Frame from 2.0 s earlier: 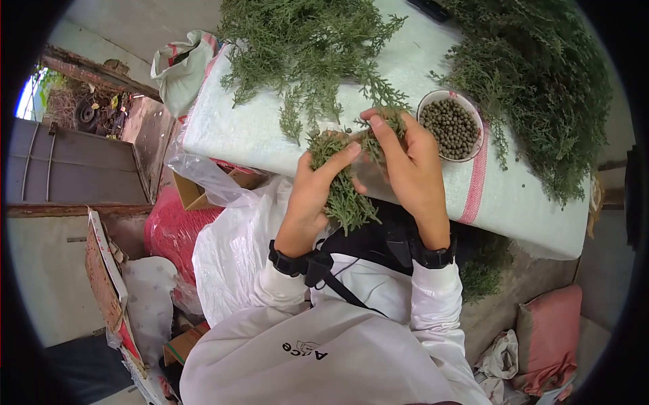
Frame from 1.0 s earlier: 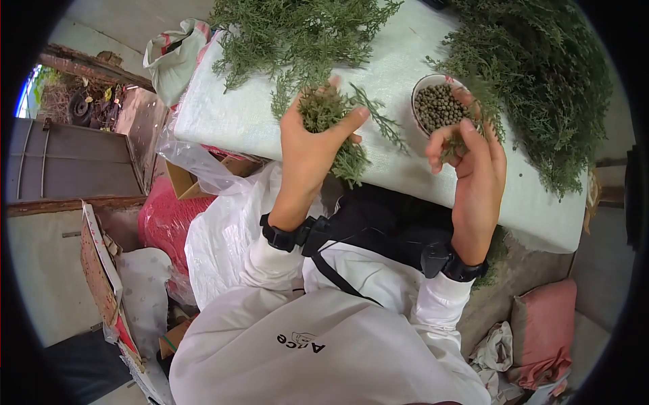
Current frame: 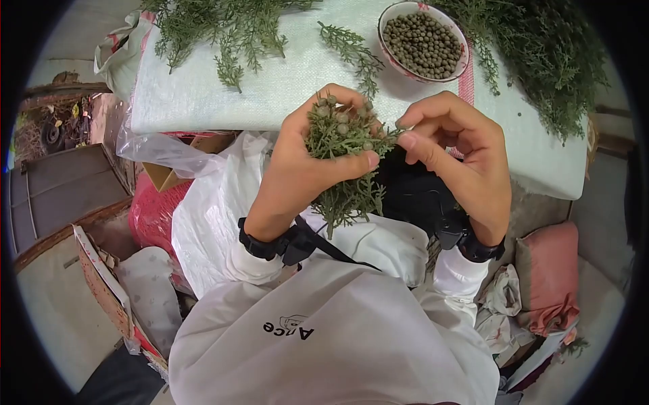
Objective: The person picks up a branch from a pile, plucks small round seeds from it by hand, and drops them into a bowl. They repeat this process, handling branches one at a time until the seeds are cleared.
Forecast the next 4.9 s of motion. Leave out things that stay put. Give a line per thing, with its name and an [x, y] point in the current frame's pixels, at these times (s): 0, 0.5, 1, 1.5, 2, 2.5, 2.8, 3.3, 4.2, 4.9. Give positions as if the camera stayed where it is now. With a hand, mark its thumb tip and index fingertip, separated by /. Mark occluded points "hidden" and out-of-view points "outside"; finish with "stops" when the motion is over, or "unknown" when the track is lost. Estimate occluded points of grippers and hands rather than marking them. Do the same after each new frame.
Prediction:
bunch of cypress sprigs with seed cones: [344, 162] [363, 156] [359, 142] [359, 151] [383, 153] [389, 157] [390, 152] [400, 156] [406, 160] [393, 158]
small round seed cone: hidden hidden hidden hidden hidden [439, 114] [448, 117] [456, 138] [448, 150] [433, 147]
left hand: [381, 156]/[372, 116] [392, 138]/[387, 120] [389, 122]/[377, 102] [381, 123]/[375, 112] [408, 126]/[402, 116] [413, 130]/[406, 123] [414, 128]/[406, 119] [427, 143]/[419, 128] [443, 153]/[427, 137] [421, 144]/[408, 134]
right hand: [408, 141]/[410, 117] [420, 117]/[417, 105] [423, 48]/[423, 37] [441, 48]/[444, 43] [442, 128]/[442, 111] [450, 124]/[440, 104] [457, 120]/[446, 103] [450, 147]/[457, 125] [441, 161]/[447, 139] [428, 158]/[434, 138]

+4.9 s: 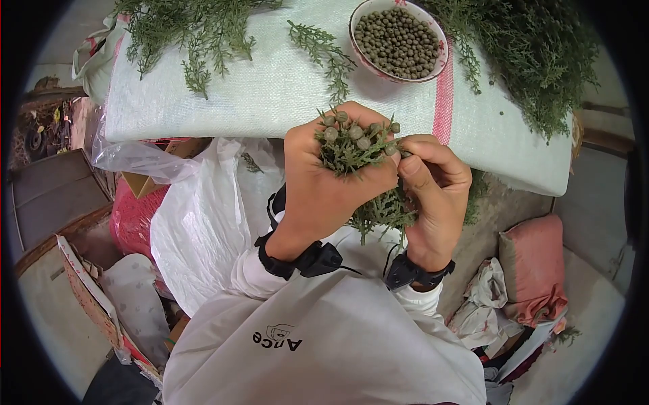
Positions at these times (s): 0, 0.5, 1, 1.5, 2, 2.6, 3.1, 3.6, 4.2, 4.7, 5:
bunch of cypress sprigs with seed cones: [362, 167] [352, 159] [350, 159] [296, 156] [245, 165] [240, 175] [319, 164] [325, 150] [308, 144] [304, 151] [300, 155]
slender cypress sprig: [324, 54] [324, 54] [324, 54] [324, 54] [324, 54] [343, 146] [366, 162] hidden hidden hidden hidden
small round seed cone: [406, 155] [387, 142] [387, 141] hidden hidden hidden hidden hidden hidden hidden hidden
left hand: [393, 152]/[379, 141] [374, 144]/[367, 130] [377, 148]/[368, 133] [328, 148]/[309, 124] [255, 150]/[246, 129] [257, 144]/[248, 124] [348, 134]/[340, 115] [349, 107]/[356, 97] [309, 95]/[323, 90] [319, 109]/[322, 104] [316, 120]/[314, 115]
right hand: [400, 167]/[407, 145] [385, 155]/[390, 132] [387, 156]/[391, 133] [358, 131]/[357, 113] [365, 107]/[336, 76] [337, 124]/[336, 116] [375, 131]/[382, 116] [367, 140]/[375, 108] [429, 37]/[425, 16] [400, 31]/[402, 19] [416, 26]/[415, 14]

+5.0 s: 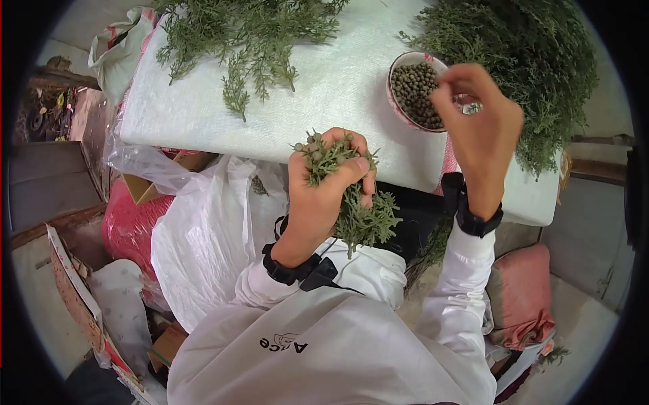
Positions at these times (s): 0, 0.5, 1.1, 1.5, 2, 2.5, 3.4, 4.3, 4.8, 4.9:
bunch of cypress sprigs with seed cones: [347, 187] [386, 201] [396, 210] [401, 210] [401, 206] [400, 206] [380, 197] [269, 173] [321, 184] [328, 187]
small cypress sprig: hidden hidden hidden hidden hidden hidden hidden [298, 87] [348, 154] [358, 159]
small round seed cone: hidden [431, 178] [436, 196] [439, 201] [443, 200] [437, 198] [418, 188] hidden hidden hidden
left hand: [363, 159]/[361, 155] [413, 183]/[408, 176] [421, 192]/[411, 186] [436, 201]/[426, 187] [432, 206]/[424, 186] [436, 196]/[421, 188] [410, 191]/[404, 175] [283, 144]/[272, 135] [329, 154]/[329, 148] [339, 154]/[340, 150]
right hand: [446, 88]/[448, 77] [430, 186]/[432, 163] [432, 204]/[447, 179] [434, 212]/[447, 191] [438, 211]/[450, 191] [430, 210]/[446, 193] [414, 201]/[426, 185] [320, 115]/[331, 113] [381, 202]/[384, 199] [386, 210]/[389, 207]

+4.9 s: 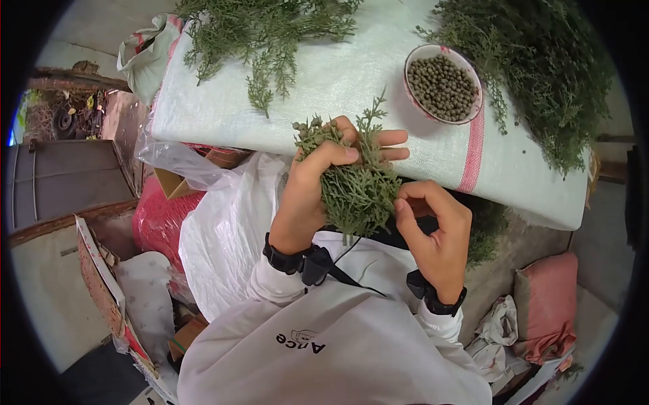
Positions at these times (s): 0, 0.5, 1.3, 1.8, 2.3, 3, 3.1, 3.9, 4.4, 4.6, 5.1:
bunch of cypress sprigs with seed cones: [343, 177] [366, 177] [371, 176] [392, 197] [398, 202] [397, 202] [400, 204] [406, 208] [399, 208] [396, 207] [389, 205]
small round seed cone: hidden hidden hidden [453, 160] [449, 177] [457, 171] [456, 172] [448, 181] [441, 185] [436, 180] [429, 183]
left hand: [352, 144]/[354, 141] [380, 153]/[383, 147] [402, 157]/[392, 143] [426, 175]/[418, 160] [431, 189]/[424, 177] [428, 183]/[423, 179] [429, 181]/[427, 184] [440, 190]/[438, 186] [435, 185]/[430, 189] [431, 183]/[424, 188] [427, 185]/[417, 187]
right hand: [403, 202]/[406, 200] [438, 201]/[438, 194] [457, 82]/[456, 67] [453, 169]/[455, 149] [452, 183]/[455, 165] [463, 176]/[459, 160] [462, 177]/[456, 162] [454, 185]/[446, 174] [443, 187]/[440, 177] [437, 185]/[436, 173] [431, 187]/[430, 176]

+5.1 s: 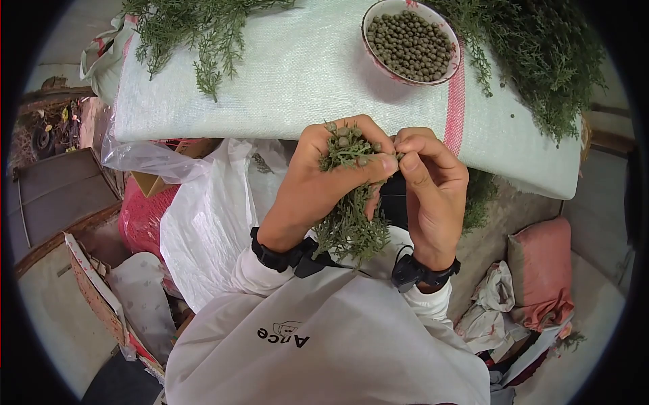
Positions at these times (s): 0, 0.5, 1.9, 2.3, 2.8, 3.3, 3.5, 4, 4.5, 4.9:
bunch of cypress sprigs with seed cones: [350, 187] [351, 182] [347, 171] [337, 171] [224, 182] [220, 187] [240, 184] [313, 183] [339, 184] [344, 176]
small cypress sprig: [208, 78] [208, 78] [208, 78] [208, 78] [208, 78] [233, 79] [274, 108] [345, 171] hidden hidden
small round seed cone: [400, 156] [400, 155] [384, 136] [373, 132] hidden hidden hidden hidden hidden hidden
left hand: [394, 160]/[384, 162] [394, 154]/[383, 153] [375, 137]/[370, 133] [368, 138]/[360, 129] [234, 161]/[237, 140] [216, 160]/[212, 152] [235, 147]/[227, 143] [317, 143]/[324, 125] [360, 156]/[356, 128] [381, 166]/[368, 139]
right hand: [402, 161]/[400, 147] [405, 158]/[394, 147] [395, 140]/[388, 126] [384, 136]/[375, 125] [219, 116]/[214, 95] [236, 111]/[229, 96] [292, 144]/[274, 129] [383, 194]/[370, 178] [387, 200]/[383, 175] [384, 181]/[383, 169]

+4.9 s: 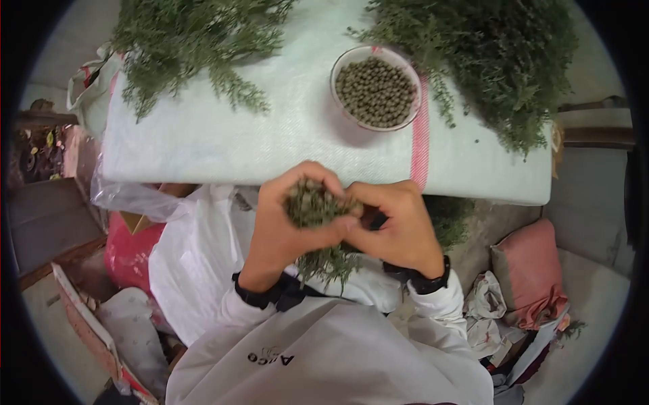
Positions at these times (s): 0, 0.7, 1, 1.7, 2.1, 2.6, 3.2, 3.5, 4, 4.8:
bunch of cypress sprigs with seed cones: [319, 221] [276, 208] [267, 213] [296, 238] [332, 249] [344, 242] [339, 244] [334, 241] [327, 244] [327, 243]
small round seed cone: hidden hidden hidden hidden [378, 193] [393, 200] [379, 205] [370, 207] stops
left hand: [350, 210]/[338, 188] [282, 171]/[271, 153] [282, 177]/[274, 159] [308, 184]/[307, 178] [357, 204]/[351, 194] [376, 206]/[370, 199] [373, 213]/[362, 207] [366, 213]/[356, 207] [355, 211]/[351, 210] [355, 209]/[354, 208]
right hand: [355, 222]/[353, 211] [382, 83]/[382, 73] [376, 87]/[377, 78] [370, 176]/[365, 152] [381, 200]/[377, 174] [390, 210]/[392, 189] [379, 213]/[386, 197] [373, 216]/[377, 199] stops

